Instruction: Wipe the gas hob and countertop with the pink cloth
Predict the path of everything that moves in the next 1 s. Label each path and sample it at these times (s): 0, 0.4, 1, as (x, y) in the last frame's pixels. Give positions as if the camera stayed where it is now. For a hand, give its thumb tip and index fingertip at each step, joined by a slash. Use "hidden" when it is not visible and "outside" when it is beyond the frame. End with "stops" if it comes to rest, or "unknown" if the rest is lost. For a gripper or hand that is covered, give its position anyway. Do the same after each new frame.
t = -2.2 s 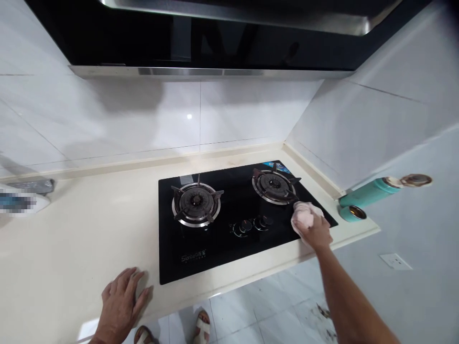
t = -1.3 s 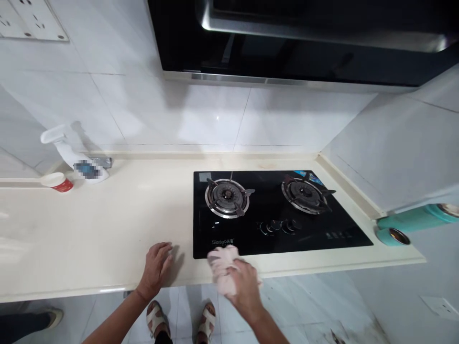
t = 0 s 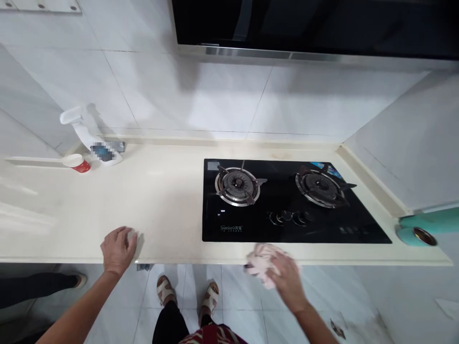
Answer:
pink cloth: (264, 264) (226, 260) (165, 255)

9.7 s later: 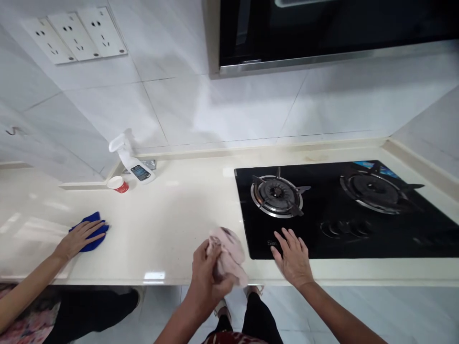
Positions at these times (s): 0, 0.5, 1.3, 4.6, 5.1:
pink cloth: (228, 256) (222, 254) (243, 225) hidden (291, 177)
left hand: (230, 279)/(223, 251) (185, 261)/(184, 250) (183, 245)/(185, 238) unknown
right hand: (274, 246)/(275, 233) (224, 270)/(213, 256) (238, 236)/(236, 222) unknown

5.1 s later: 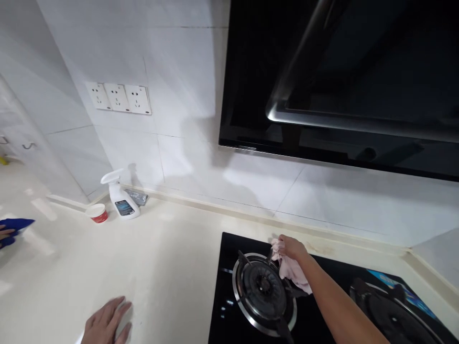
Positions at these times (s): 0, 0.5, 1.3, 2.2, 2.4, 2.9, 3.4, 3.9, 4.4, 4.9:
pink cloth: (290, 265) (261, 259) (204, 247) (164, 338) (179, 318) (200, 288) (195, 230) (165, 319) (206, 233) outside

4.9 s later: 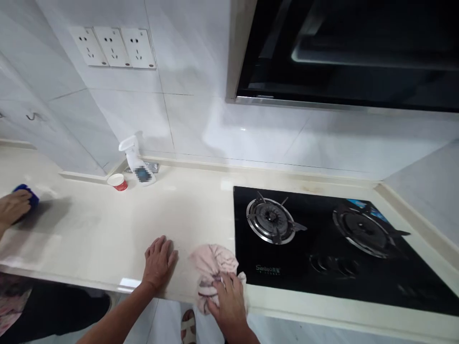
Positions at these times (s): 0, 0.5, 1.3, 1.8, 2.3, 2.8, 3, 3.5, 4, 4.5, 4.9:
pink cloth: (215, 272) (264, 261) (192, 289) (211, 268) (207, 237) (148, 233) (180, 254) (159, 280) (159, 279) (212, 291) (121, 270)
left hand: (174, 252)/(171, 243) (174, 251)/(172, 242) (158, 244)/(162, 240) (207, 289)/(206, 258) (217, 244)/(218, 225) (159, 235)/(155, 220) (194, 263)/(191, 242) (158, 307)/(162, 286) (161, 304)/(168, 287) (210, 316)/(220, 309) (113, 292)/(126, 279)
right hand: (211, 298)/(212, 284) (260, 266)/(264, 251) (199, 280)/(193, 270) (251, 259)/(252, 250) (248, 265)/(252, 252) stops

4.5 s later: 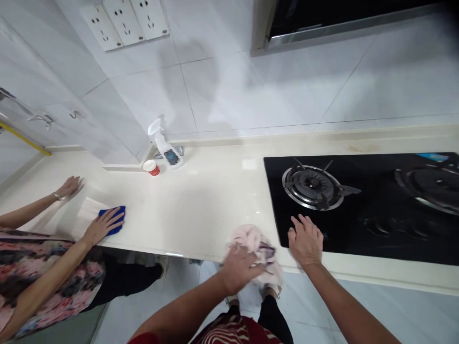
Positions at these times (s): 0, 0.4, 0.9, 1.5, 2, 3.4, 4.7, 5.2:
pink cloth: (254, 254) (168, 240) (271, 250) (272, 247) (389, 265) (365, 254) (398, 263) (355, 256)
left hand: (255, 274)/(264, 268) (166, 257)/(174, 246) (279, 279)/(287, 263) (225, 230)/(225, 220) (222, 223)/(218, 215) stops
right hand: (291, 230)/(291, 219) (290, 229)/(290, 217) (294, 224)/(288, 219) (254, 269)/(252, 247) (381, 261)/(381, 256) (354, 238)/(354, 229) (361, 268)/(370, 254) (358, 274)/(368, 260)

